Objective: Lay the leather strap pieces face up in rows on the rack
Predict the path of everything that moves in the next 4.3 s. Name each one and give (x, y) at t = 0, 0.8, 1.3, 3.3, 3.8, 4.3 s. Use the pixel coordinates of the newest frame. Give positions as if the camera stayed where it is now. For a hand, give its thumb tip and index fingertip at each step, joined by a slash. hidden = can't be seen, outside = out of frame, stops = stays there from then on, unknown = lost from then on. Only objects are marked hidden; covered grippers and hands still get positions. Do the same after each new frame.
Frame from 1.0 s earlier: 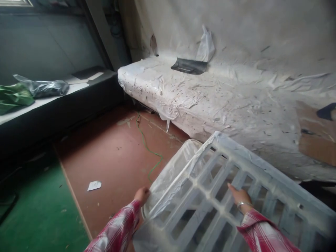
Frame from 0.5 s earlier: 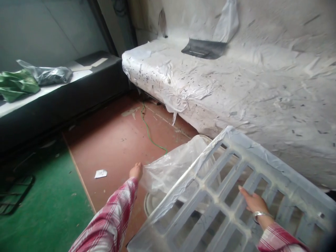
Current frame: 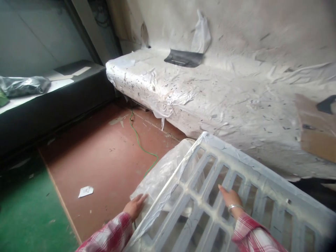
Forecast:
white slatted plastic rack: (223, 210) (219, 202) (213, 202) hidden hidden (222, 194)
translucent plastic liner: (160, 182) (164, 173) (167, 168) (169, 169) (171, 169) (166, 164)
right hand: (218, 187)/(223, 195) (214, 186)/(217, 195) (207, 183)/(210, 191) unknown

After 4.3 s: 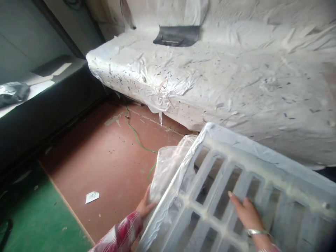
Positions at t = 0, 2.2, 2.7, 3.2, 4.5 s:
white slatted plastic rack: (239, 203) (231, 197) (238, 200) (247, 210) (246, 225)
translucent plastic liner: (168, 168) hidden (161, 175) (168, 171) (165, 167)
right hand: (227, 191)/(230, 199) (216, 187)/(221, 194) (217, 187)/(221, 194) (215, 187)/(219, 193) (204, 201)/(209, 192)

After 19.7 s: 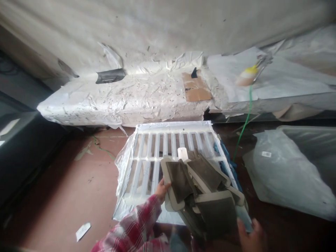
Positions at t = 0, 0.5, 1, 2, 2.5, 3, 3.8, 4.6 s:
bunch of olive leather strap pieces: (205, 195) (209, 184) stops
olive leather piece with beige strap: hidden hidden (137, 162) (123, 174) (118, 177) (118, 175) (104, 178) (106, 176)
olive leather piece with beige strap: hidden hidden (135, 175) (135, 175) (135, 175) (135, 175) (133, 176) (132, 168)
olive leather piece with white strap: hidden hidden (157, 160) (155, 169) (154, 169) (152, 167) (150, 163) (150, 163)
left hand: (174, 181)/(171, 178) (164, 168)/(168, 167) (135, 164)/(138, 164) (120, 176)/(122, 179) (116, 178)/(117, 182) (115, 176)/(117, 180) (101, 181)/(101, 186) (104, 178)/(105, 183)

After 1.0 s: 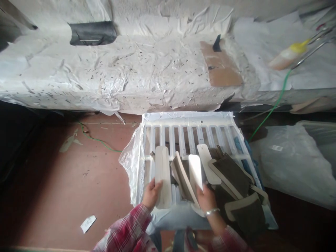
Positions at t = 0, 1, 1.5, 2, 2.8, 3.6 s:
olive leather piece with beige strap: (163, 176) (142, 188) (136, 192) (135, 191) (119, 199) (121, 196)
olive leather piece with beige strap: (183, 179) (183, 179) (183, 179) (183, 179) (152, 187) (161, 189)
olive leather piece with white strap: (196, 176) (181, 179) (182, 180) (181, 178) (178, 175) (178, 175)
left hand: (163, 181)/(163, 178) (139, 193)/(141, 193) (135, 197)/(135, 198) (134, 195)/(135, 196) (117, 207)/(116, 210) (120, 201)/(120, 204)
right hand: (197, 184)/(196, 188) (182, 179)/(182, 179) (184, 182)/(184, 183) unknown

